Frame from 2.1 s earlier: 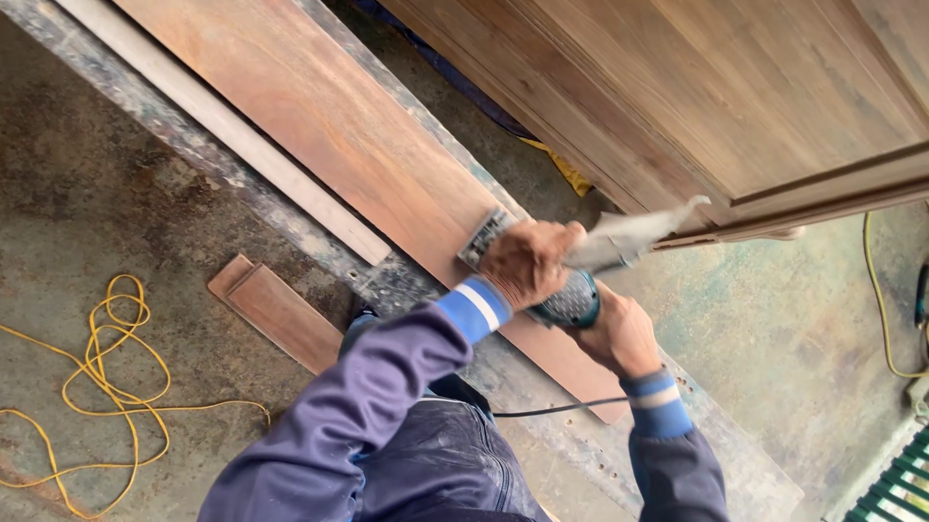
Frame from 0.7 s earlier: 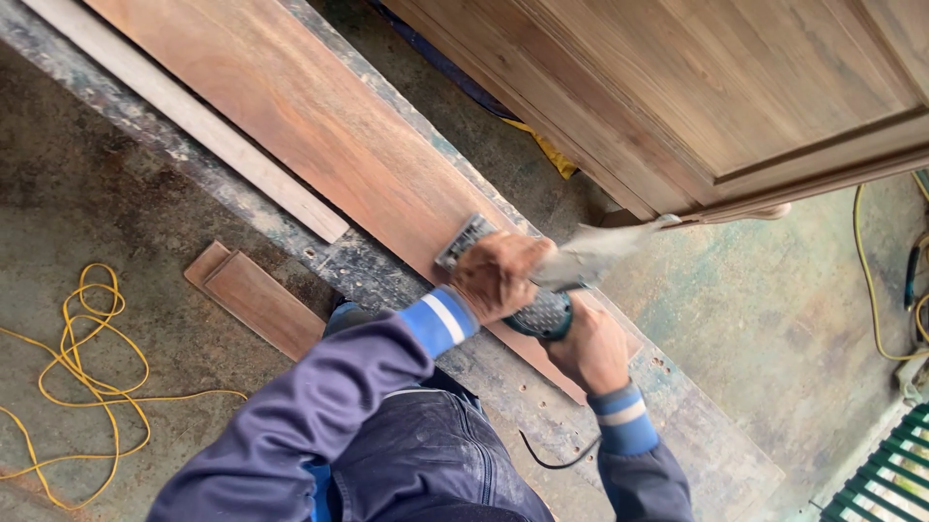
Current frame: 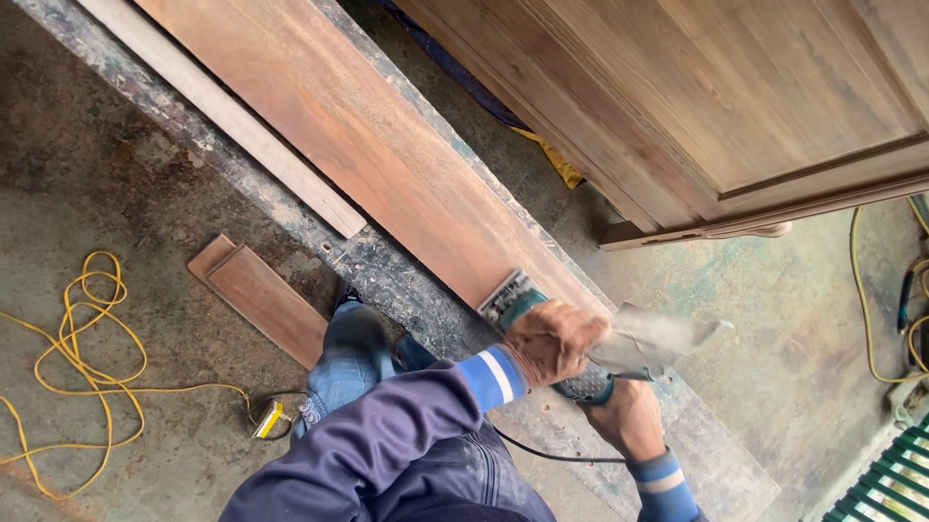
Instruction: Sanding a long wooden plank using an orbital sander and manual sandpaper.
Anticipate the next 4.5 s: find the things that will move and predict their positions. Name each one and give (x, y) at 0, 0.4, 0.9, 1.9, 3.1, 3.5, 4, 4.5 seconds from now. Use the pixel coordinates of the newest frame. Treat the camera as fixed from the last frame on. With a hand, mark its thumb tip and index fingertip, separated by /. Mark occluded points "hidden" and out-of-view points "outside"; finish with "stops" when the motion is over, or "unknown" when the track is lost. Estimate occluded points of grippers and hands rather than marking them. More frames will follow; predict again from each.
teal orbital sander: (552, 342) (501, 296) (576, 382) (608, 400) (449, 275) (567, 362) (625, 410) (552, 325)
large torn sandpaper sheet: (653, 339) (573, 258) (678, 387) (726, 433) (519, 229) (671, 366) (744, 445) (642, 316)
left hand: (586, 338)/(608, 317) (530, 276)/(530, 261) (610, 387)/(630, 365) (666, 417)/(676, 406) (464, 249)/(474, 228) (611, 358)/(636, 345) (689, 430)/(702, 418) (594, 321)/(607, 298)
right hand: (575, 390)/(596, 383) (527, 342)/(545, 314) (600, 434)/(617, 420) (626, 453)/(642, 442) (472, 323)/(497, 295) (581, 419)/(604, 418) (632, 465)/(654, 460) (569, 373)/(595, 362)

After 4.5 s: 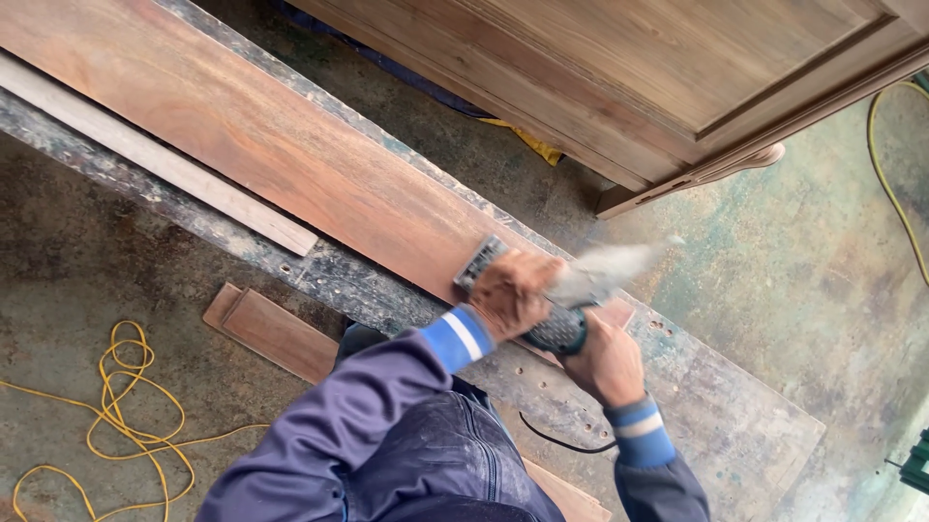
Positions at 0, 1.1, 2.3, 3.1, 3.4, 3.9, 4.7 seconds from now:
teal orbital sander: (523, 302) (623, 309) (705, 411) stops
large torn sandpaper sheet: (604, 271) (437, 236) (448, 250) (448, 269) (342, 159) (326, 175) (327, 162)
small folded sandpaper piece: hidden hidden hidden (457, 314) (568, 338) (567, 352) (363, 234)
left hand: (559, 288)/(565, 261) (398, 245)/(435, 223) (407, 266)/(443, 238) (426, 287)/(449, 299) (316, 183)/(347, 160) (308, 195)/(343, 168) (306, 193)/(338, 164)
right hand: (554, 346)/(578, 329) (610, 355)/(645, 353) (685, 438)/(694, 455) (466, 326)/(486, 309) (557, 343)/(569, 330) (533, 341)/(546, 324) (356, 261)/(380, 235)

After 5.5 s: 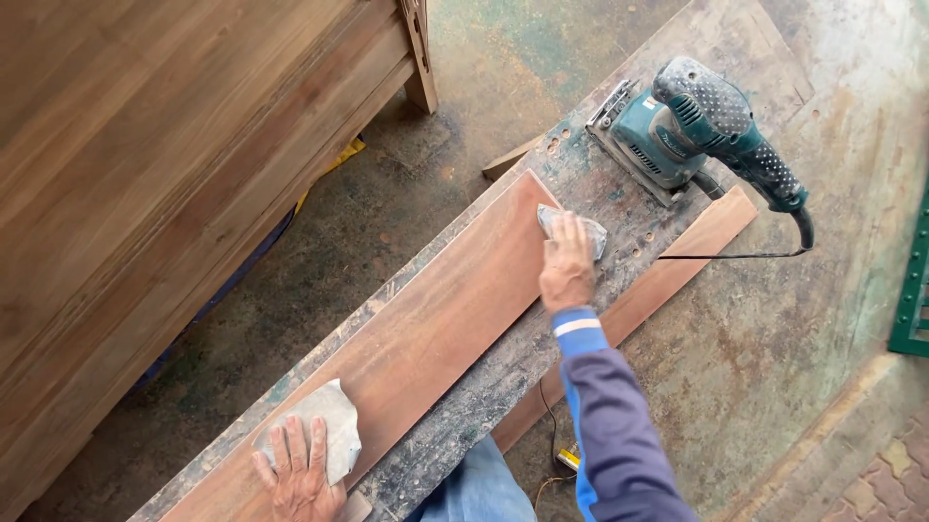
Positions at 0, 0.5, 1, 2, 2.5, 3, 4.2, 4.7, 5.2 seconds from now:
small folded sandpaper piece: (572, 231) (544, 187) (481, 206) (498, 237) (479, 276) (518, 283) (431, 372) (447, 368) (440, 370)
left hand: (337, 456)/(316, 423) (332, 463)/(313, 428) (329, 454)/(311, 422) (338, 446)/(322, 409) (334, 446)/(318, 411) (334, 446)/(315, 411) (334, 443)/(316, 407) stops
right hand: (533, 249)/(532, 228) (527, 208)/(519, 220) (469, 234)/(445, 222) (490, 254)/(488, 234) (465, 293)/(468, 275) (512, 299)/(502, 281) (441, 389)/(426, 361) (451, 394)/(434, 365) (451, 387)/(428, 369)

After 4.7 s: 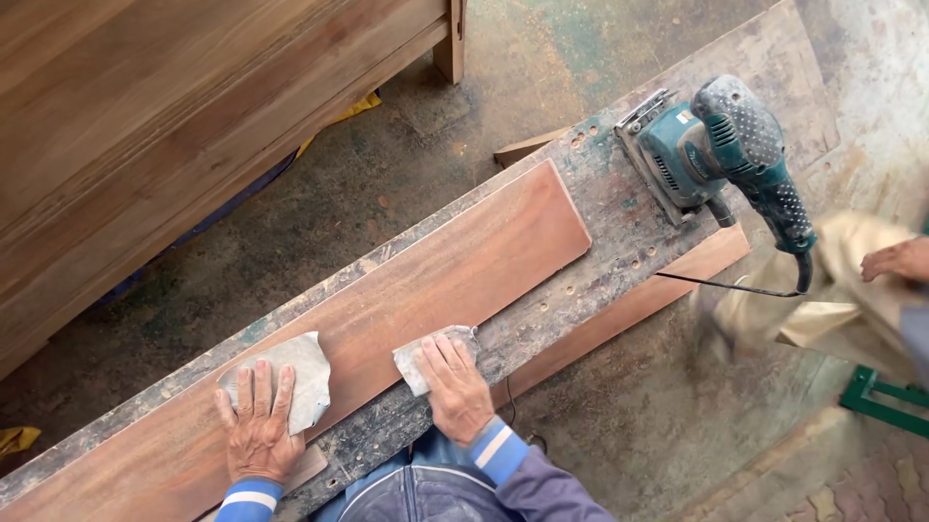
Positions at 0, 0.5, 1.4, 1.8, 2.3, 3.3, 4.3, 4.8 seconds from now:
large torn sandpaper sheet: (279, 383) (279, 385) (145, 484) (126, 482) (119, 489) (136, 497) (137, 502) (146, 515)
small folded sandpaper piece: (433, 357) (426, 358) (506, 266) (363, 344) (301, 403) (272, 347) (361, 284) (417, 259)
left hand: (301, 412)/(290, 374) (301, 411)/(289, 372) (156, 514)/(150, 471) (143, 508)/(139, 467) (131, 519)/(129, 473) outside/(144, 477) outside/(137, 483) outside/(150, 486)
right hand: (433, 384)/(419, 352) (433, 377)/(413, 355) (488, 286)/(495, 253) (341, 361)/(347, 338) (308, 423)/(290, 396) (281, 362)/(264, 340) (344, 299)/(343, 283) (435, 251)/(419, 234)

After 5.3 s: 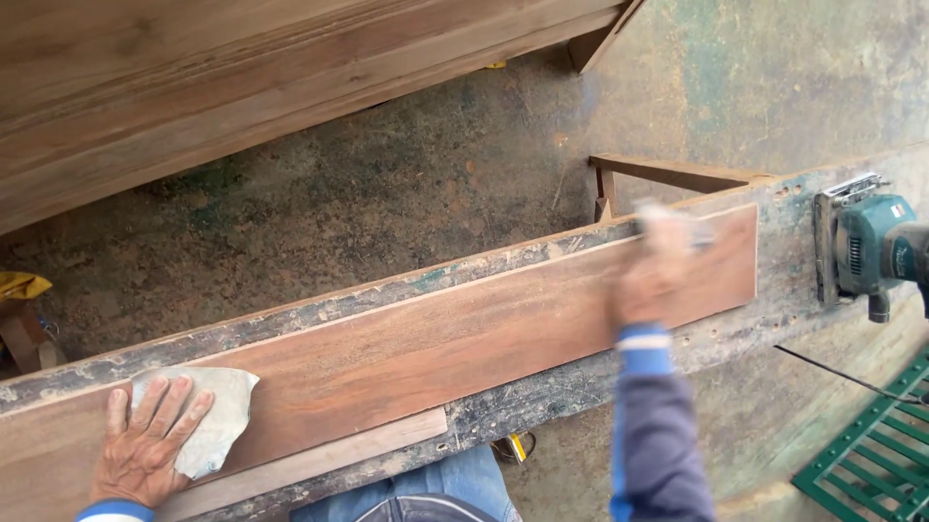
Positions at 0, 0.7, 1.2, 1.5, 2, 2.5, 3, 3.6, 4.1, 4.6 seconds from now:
large torn sandpaper sheet: (197, 416) (214, 395) (219, 388) (219, 389) (219, 387) (204, 379) (188, 370) (193, 378) (232, 374) (34, 404)
small folded sandpaper piece: (671, 228) (462, 308) (595, 312) (412, 394) (412, 391) (481, 358) (458, 378) (464, 326) (678, 258) (465, 309)
left hand: (209, 451)/(206, 395) (217, 423)/(225, 378) (221, 419)/(230, 375) (223, 418)/(229, 375) (218, 416)/(228, 374) (214, 411)/(218, 369) (222, 404)/(198, 366) (226, 409)/(203, 373) (261, 402)/(244, 362) (73, 432)/(47, 390)
right hand: (644, 233)/(650, 208) (446, 328)/(462, 296) (563, 298)/(564, 302) (399, 414)/(407, 386) (404, 411)/(406, 382) (460, 370)/(474, 348) (469, 392)/(475, 361) (454, 358)/(462, 321) (656, 267)/(673, 238) (458, 327)/(456, 298)

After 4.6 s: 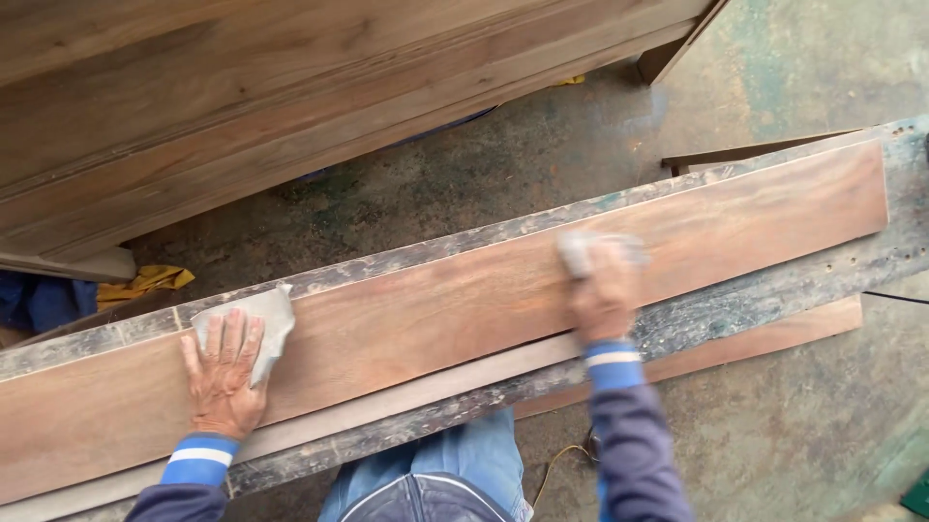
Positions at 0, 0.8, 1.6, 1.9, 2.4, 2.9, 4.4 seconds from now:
large torn sandpaper sheet: (247, 331) (257, 346) (239, 339) (240, 335) (233, 330) (230, 330) (404, 286)
small folded sandpaper piece: (598, 252) (506, 251) (361, 354) (633, 286) (610, 305) (645, 291) (592, 248)
left hand: (268, 360)/(258, 318) (264, 382)/(263, 332) (264, 375)/(254, 328) (264, 368)/(254, 325) (262, 364)/(251, 321) (258, 365)/(245, 320) (434, 313)/(408, 274)
right hand: (590, 269)/(591, 243) (492, 261)/(491, 241) (370, 376)/(357, 346) (605, 288)/(619, 273) (585, 322)/(594, 299) (627, 298)/(640, 281) (579, 270)/(593, 237)

